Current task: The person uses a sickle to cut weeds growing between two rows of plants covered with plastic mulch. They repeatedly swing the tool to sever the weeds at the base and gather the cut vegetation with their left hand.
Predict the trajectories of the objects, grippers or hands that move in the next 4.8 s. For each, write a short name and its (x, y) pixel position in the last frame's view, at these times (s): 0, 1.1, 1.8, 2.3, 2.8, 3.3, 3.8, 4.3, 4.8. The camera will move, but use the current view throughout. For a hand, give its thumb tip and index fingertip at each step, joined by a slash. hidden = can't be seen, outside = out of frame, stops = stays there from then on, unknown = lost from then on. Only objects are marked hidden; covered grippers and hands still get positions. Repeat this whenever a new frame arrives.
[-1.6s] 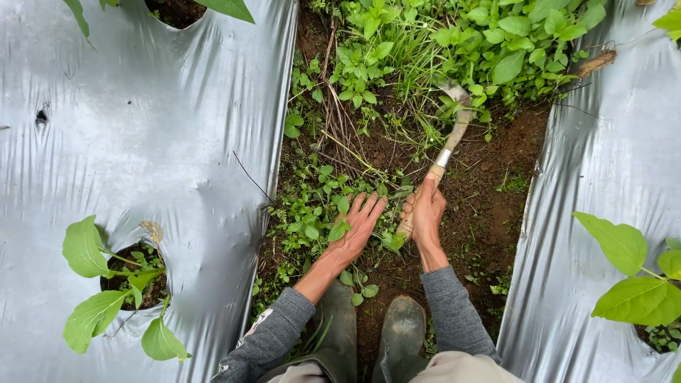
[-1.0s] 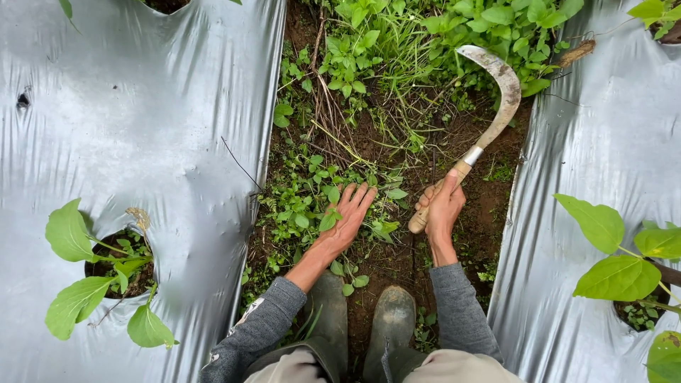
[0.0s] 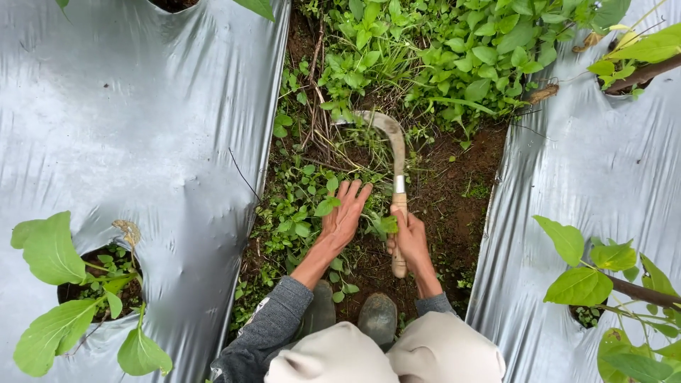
sickle with wooden handle: (399, 181) (414, 164) (460, 140) (426, 149) (401, 160) (431, 141) (442, 125) (405, 136) (411, 158)
left hand: (348, 211)/(367, 195) (357, 200)/(369, 179) (347, 199)/(355, 187) (345, 201)/(353, 188) stops
right hand: (397, 209)/(390, 222) (415, 190)/(404, 205) (449, 165)/(426, 177) (413, 178)/(400, 189) (398, 188)/(386, 203) (419, 168)/(404, 180) (427, 151)/(410, 163) (405, 161)/(398, 181) (411, 185)/(405, 205)

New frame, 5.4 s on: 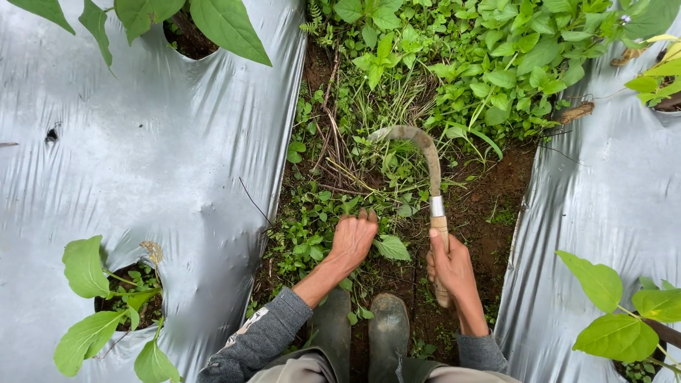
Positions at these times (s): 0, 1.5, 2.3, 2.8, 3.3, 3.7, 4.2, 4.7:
sickle with wooden handle: (436, 202) (425, 223) (446, 212) (468, 169) (440, 178) (447, 175) (441, 192) (457, 194)
bunch of cut weeds: (356, 200) (369, 187) stops
left hand: (361, 226)/(369, 216) (353, 225)/(373, 189) (359, 224)/(374, 198) stops
right hand: (434, 231)/(429, 251) (426, 251)/(419, 269) (437, 237)/(431, 257) (452, 193)/(440, 209) (431, 205)/(426, 222) (436, 201)/(431, 218) (429, 219)/(422, 236) (440, 220)/(430, 234)

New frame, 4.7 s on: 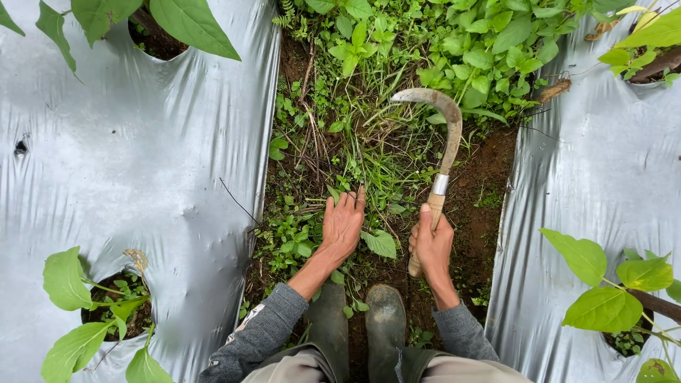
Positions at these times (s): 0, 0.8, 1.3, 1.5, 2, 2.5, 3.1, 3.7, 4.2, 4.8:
sickle with wooden handle: (442, 181) (466, 194) (409, 228) (420, 211) (445, 213) (451, 192) (439, 148) (440, 146) (403, 211) (400, 225)
bunch of cut weeds: (360, 181) (366, 173) (363, 178) (363, 176) (364, 179) (362, 178) (363, 177) (362, 178) (362, 180) (359, 202)
left hand: (350, 217)/(360, 190) (343, 219)/(359, 173) (346, 224)/(357, 171) (347, 221)/(354, 170) (344, 221)/(349, 175) (344, 220)/(350, 174) (343, 222)/(351, 174) (345, 224)/(355, 176) (345, 225)/(356, 178) (349, 248)/(354, 202)
right hand: (426, 208)/(417, 223) (450, 216)/(437, 232) (409, 250)/(412, 274) (415, 237)/(408, 255) (436, 233)/(426, 250) (436, 211)/(423, 223) (424, 174)/(418, 184) (416, 177)/(416, 181) (401, 253)/(401, 255) (408, 272)/(414, 272)

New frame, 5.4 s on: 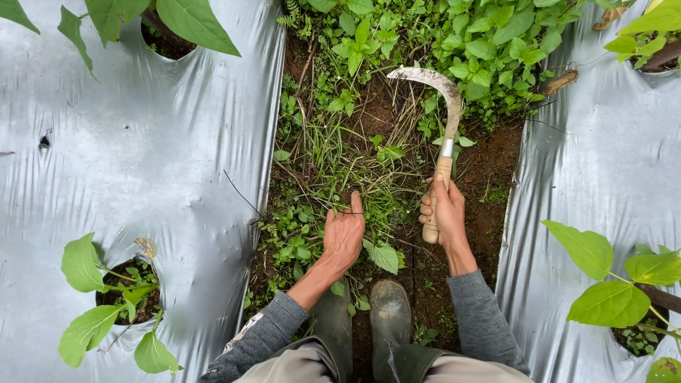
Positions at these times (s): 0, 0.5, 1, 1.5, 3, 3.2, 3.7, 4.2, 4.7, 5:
sickle with wooden handle: (448, 145) (413, 145) (401, 154) (434, 124) (396, 127) (425, 108) (400, 116) (406, 113) (414, 157) (388, 116)
bunch of cut weeds: (358, 191) (357, 190) (352, 185) (351, 190) (347, 182) stops
left hand: (345, 232)/(351, 193) (351, 238)/(379, 206) (355, 242)/(357, 185) (354, 239)/(355, 196) (343, 223)/(355, 198) stops
right hand: (439, 176)/(429, 183) (411, 172)/(409, 193) (409, 181)/(411, 200) (425, 153)/(417, 171) (395, 155)/(399, 179) (413, 136)/(409, 157) (398, 139)/(401, 162) (403, 139)/(404, 161) (415, 197)/(426, 209) (395, 155)/(404, 160)

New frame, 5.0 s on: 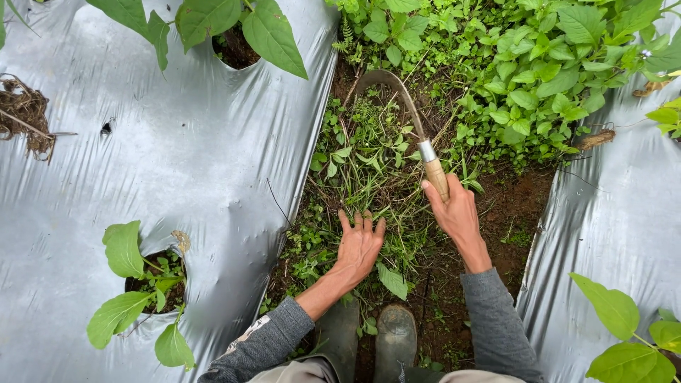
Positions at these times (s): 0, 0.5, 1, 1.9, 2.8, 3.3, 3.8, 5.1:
sickle with wooden handle: (426, 148) (445, 191) (427, 143) (449, 219) (424, 228) (451, 209) (445, 210) (495, 213)
bunch of cut weeds: (372, 204) (372, 207) (373, 205) (373, 208) (376, 208) (376, 210) (380, 208) (395, 202)
left hand: (369, 241)/(381, 223) (367, 240)/(379, 223) (364, 240)/(378, 221) (363, 241)/(373, 214) (365, 242)/(382, 214) (376, 258)/(381, 190) (374, 255)/(378, 187) (369, 229)/(396, 209)
right hand: (428, 186)/(435, 191) (437, 229)/(447, 239) (431, 180)/(440, 185) (441, 259)/(448, 265) (424, 267)/(437, 271) (448, 249)/(456, 259) (441, 254)/(449, 259) (467, 255)/(471, 254)

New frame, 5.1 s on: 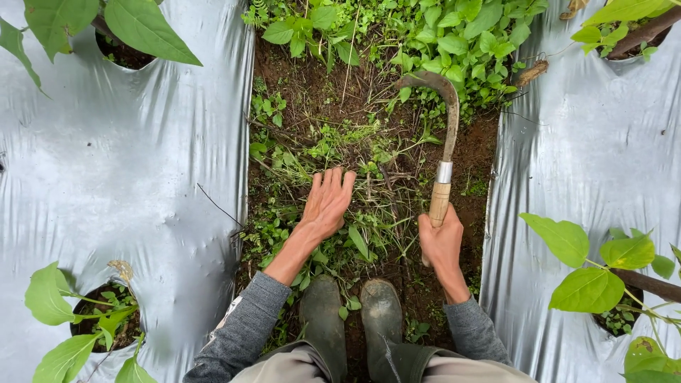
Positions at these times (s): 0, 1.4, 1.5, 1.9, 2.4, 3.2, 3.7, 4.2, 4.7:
sickle with wooden handle: (445, 169) (477, 194) (495, 202) (492, 192) (487, 193) (483, 182) (493, 177) (509, 171) (514, 154)
bunch of cut weeds: (346, 179) (357, 177) (360, 178) (370, 178) (373, 175) stops
left hand: (326, 212)/(348, 185) (330, 211)/(355, 187) (332, 211)/(360, 184) (352, 221)/(375, 186) (352, 211)/(374, 180) (371, 196)/(380, 176) (370, 191)/(379, 176) (364, 205)/(379, 176) (359, 209)/(377, 176)
right hand: (425, 217)/(429, 215) (452, 221)/(452, 229) (468, 225)/(464, 228) (472, 216)/(464, 225) (463, 216)/(461, 225) (468, 199)/(452, 220) (478, 196)/(460, 215) (490, 188)/(471, 202) (492, 170)/(473, 185)

